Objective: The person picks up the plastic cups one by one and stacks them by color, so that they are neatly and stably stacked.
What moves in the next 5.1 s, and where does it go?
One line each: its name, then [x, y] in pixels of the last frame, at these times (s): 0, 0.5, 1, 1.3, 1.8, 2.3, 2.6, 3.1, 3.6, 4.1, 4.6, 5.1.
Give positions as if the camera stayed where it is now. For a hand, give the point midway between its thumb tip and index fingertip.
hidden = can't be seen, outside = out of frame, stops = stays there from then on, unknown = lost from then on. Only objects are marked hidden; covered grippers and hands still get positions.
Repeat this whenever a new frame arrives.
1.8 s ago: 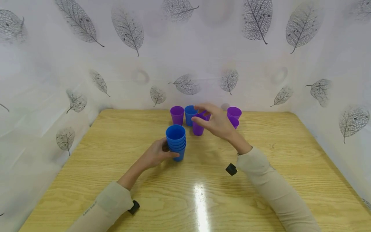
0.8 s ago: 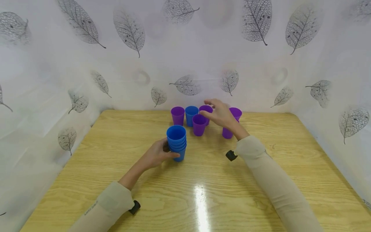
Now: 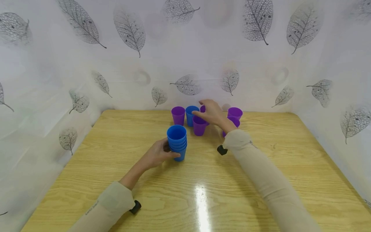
blue plastic cup: [191, 116] [191, 116] [191, 116] [191, 115] [193, 106] [196, 99] [199, 99] [205, 109] [214, 124] [211, 135] [195, 135] [180, 126]
right hand: [196, 107] [191, 110] [191, 110] [191, 110] [193, 101] [197, 93] [201, 93] [206, 103] [214, 118] [209, 128] [192, 128] [178, 118]

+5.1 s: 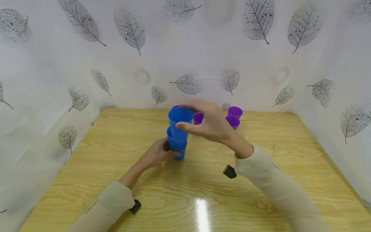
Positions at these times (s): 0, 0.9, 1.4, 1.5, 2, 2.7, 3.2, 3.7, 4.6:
stack of blue plastic cups: [178, 146] [177, 145] [178, 145] [178, 144] [178, 143] [172, 140] [164, 135] [155, 126] [146, 113]
blue plastic cup: [180, 125] [179, 122] [178, 126] [176, 130] [176, 129] [171, 127] [161, 121] [153, 112] [143, 100]
left hand: [178, 144] [178, 145] [178, 145] [178, 146] [179, 146] [172, 143] [164, 138] [156, 129] [146, 117]
right hand: [178, 117] [177, 117] [178, 120] [179, 121] [204, 127] [237, 132] [243, 129] [240, 129] [233, 125]

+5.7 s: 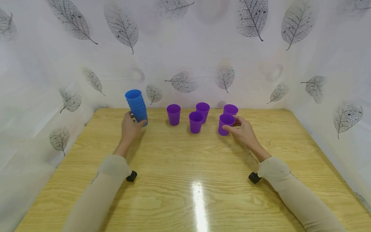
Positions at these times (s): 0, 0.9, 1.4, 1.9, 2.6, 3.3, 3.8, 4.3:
purple plastic cup: [225, 124] [226, 128] [225, 134] [222, 142] [219, 150] stops
purple plastic cup: [173, 115] [173, 115] [173, 115] [173, 115] [173, 115] [174, 115] [171, 120] [177, 127]
left hand: [136, 115] [150, 115] [159, 112] [163, 108] [168, 108] [172, 110] [170, 113] [176, 120]
right hand: [226, 122] [227, 126] [227, 133] [222, 141] [218, 151] stops

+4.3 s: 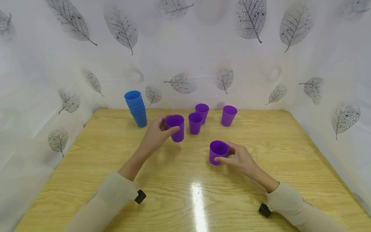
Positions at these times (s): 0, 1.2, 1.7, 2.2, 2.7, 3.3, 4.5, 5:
purple plastic cup: [176, 128] [221, 136] [222, 143] [220, 146] stops
purple plastic cup: [195, 123] [195, 123] [195, 123] [195, 123] [195, 123] [195, 123] [175, 122] [169, 121]
left hand: [176, 121] [222, 130] [223, 136] [201, 126] [188, 118] [194, 118] [176, 117] [170, 115]

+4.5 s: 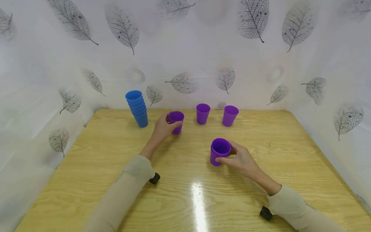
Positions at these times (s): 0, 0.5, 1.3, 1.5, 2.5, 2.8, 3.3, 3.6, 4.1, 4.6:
purple plastic cup: [176, 122] [170, 121] [178, 120] [185, 121] [218, 126] [223, 132] [226, 139] [225, 139] [222, 146] [222, 145]
left hand: [177, 117] [171, 115] [178, 113] [185, 114] [220, 120] [226, 126] [230, 133] [229, 135] [220, 128] [205, 119]

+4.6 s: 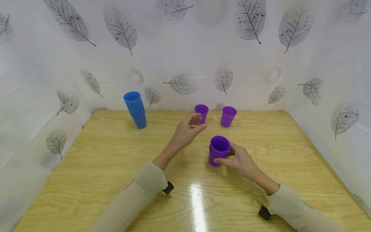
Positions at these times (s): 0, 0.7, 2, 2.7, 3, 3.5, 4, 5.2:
purple plastic cup: [202, 113] [202, 113] [200, 115] [190, 119] [187, 119] [190, 119] [209, 125] [222, 137]
left hand: [203, 120] [195, 110] [199, 110] [189, 113] [186, 113] [190, 113] [211, 119] [224, 132]

